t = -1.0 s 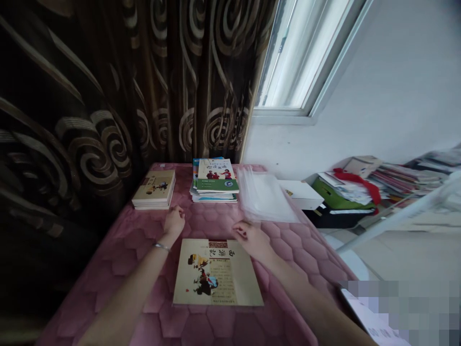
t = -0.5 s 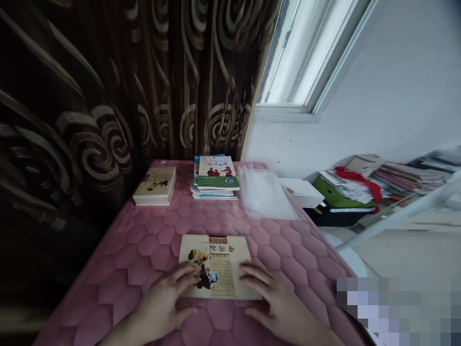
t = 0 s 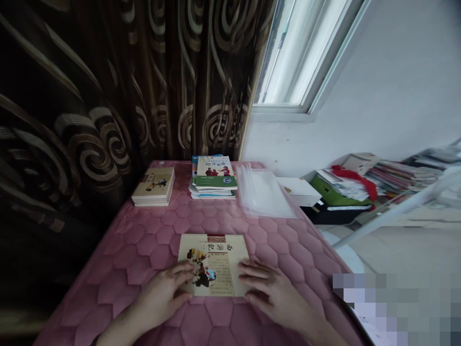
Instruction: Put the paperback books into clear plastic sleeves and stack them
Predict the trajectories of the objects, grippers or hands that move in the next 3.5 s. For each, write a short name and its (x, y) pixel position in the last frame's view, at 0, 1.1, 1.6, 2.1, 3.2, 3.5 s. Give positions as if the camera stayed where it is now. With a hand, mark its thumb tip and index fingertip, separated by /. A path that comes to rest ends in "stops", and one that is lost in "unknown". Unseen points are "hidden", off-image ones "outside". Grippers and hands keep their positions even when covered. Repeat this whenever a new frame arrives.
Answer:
clear plastic sleeve: (212, 216) (212, 216) (212, 216) (214, 208) (208, 208) (209, 207)
left hand: (185, 295)/(200, 276) (187, 216)/(181, 210) (187, 208)/(183, 210) (193, 207)/(189, 206) (193, 221)/(191, 211) (194, 220)/(194, 213)
right hand: (247, 295)/(236, 283) (198, 240)/(194, 228) (193, 247)/(190, 232) stops

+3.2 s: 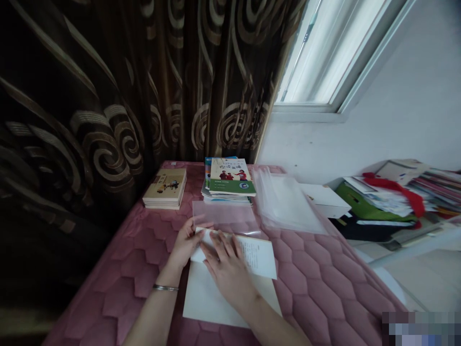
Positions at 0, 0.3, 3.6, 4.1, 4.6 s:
tan illustrated paperback book: (230, 277) (231, 277) (232, 269) stops
left hand: (208, 231)/(204, 218) (208, 229)/(208, 221) (205, 227)/(202, 224) (205, 224)/(201, 228) (203, 225)/(198, 231)

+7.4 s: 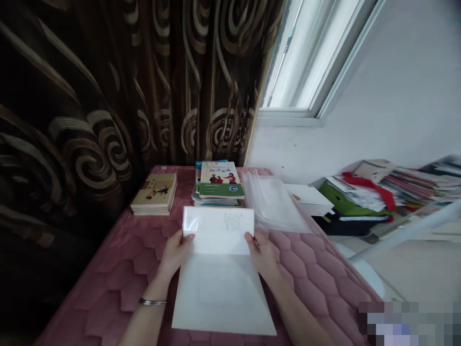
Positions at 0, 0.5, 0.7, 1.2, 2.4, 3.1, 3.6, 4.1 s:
left hand: (195, 236)/(194, 235) (196, 237)/(192, 231) (196, 236)/(193, 231) (191, 231)/(190, 238) (192, 238)/(191, 229) (217, 254)/(221, 239) (211, 251)/(204, 237) (211, 252)/(205, 239)
right hand: (247, 234)/(248, 243) (246, 234)/(247, 242) (247, 234)/(247, 241) (247, 234)/(250, 244) (242, 232)/(244, 226) (236, 236)/(236, 232) (228, 244)/(225, 243) (198, 235)/(188, 234)

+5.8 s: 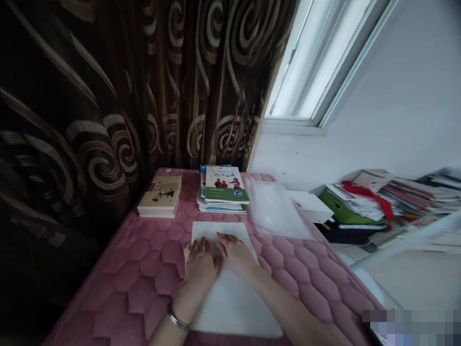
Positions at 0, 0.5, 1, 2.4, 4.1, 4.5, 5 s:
left hand: (216, 256)/(211, 243) (207, 233)/(206, 223) (209, 233)/(204, 223) (225, 232)/(227, 217) (258, 251)/(252, 237) (257, 251)/(252, 240) (258, 251)/(248, 240)
right hand: (218, 244)/(215, 234) (217, 243)/(217, 230) (216, 231)/(220, 221) (233, 231)/(234, 221) (248, 227)/(241, 222) (248, 233)/(245, 230) (242, 223)/(244, 222)

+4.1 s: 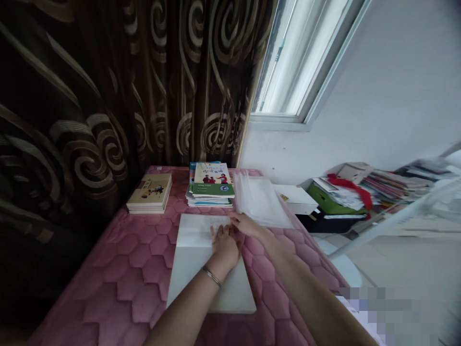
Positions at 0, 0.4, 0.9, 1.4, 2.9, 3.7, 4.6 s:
clear plastic sleeve: (206, 228) (206, 228) (206, 228) (206, 228) (207, 230) hidden (243, 257)
left hand: (240, 240)/(236, 229) (239, 240)/(236, 231) (240, 241)/(233, 231) (240, 242)/(233, 234) (211, 316)/(217, 286) (198, 279)/(204, 275) (168, 246)/(170, 242)
right hand: (233, 219)/(227, 215) (233, 225)/(231, 222) (228, 216)/(231, 215) (228, 216)/(230, 215) (227, 226)/(224, 227) unknown

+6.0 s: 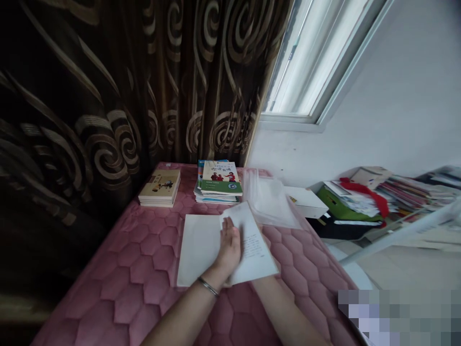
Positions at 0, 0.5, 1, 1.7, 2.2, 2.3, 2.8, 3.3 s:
tan illustrated paperback book: (223, 250) (215, 250) (212, 252) (208, 253) (206, 249) stops
clear plastic sleeve: (249, 242) (242, 241) (224, 248) hidden hidden hidden hidden hidden
left hand: (236, 227)/(231, 218) (234, 225)/(233, 218) (205, 219)/(222, 219) (204, 229)/(208, 232) (205, 217)/(205, 221) (199, 222)/(197, 221) (185, 234)/(188, 235) (181, 245)/(187, 236)

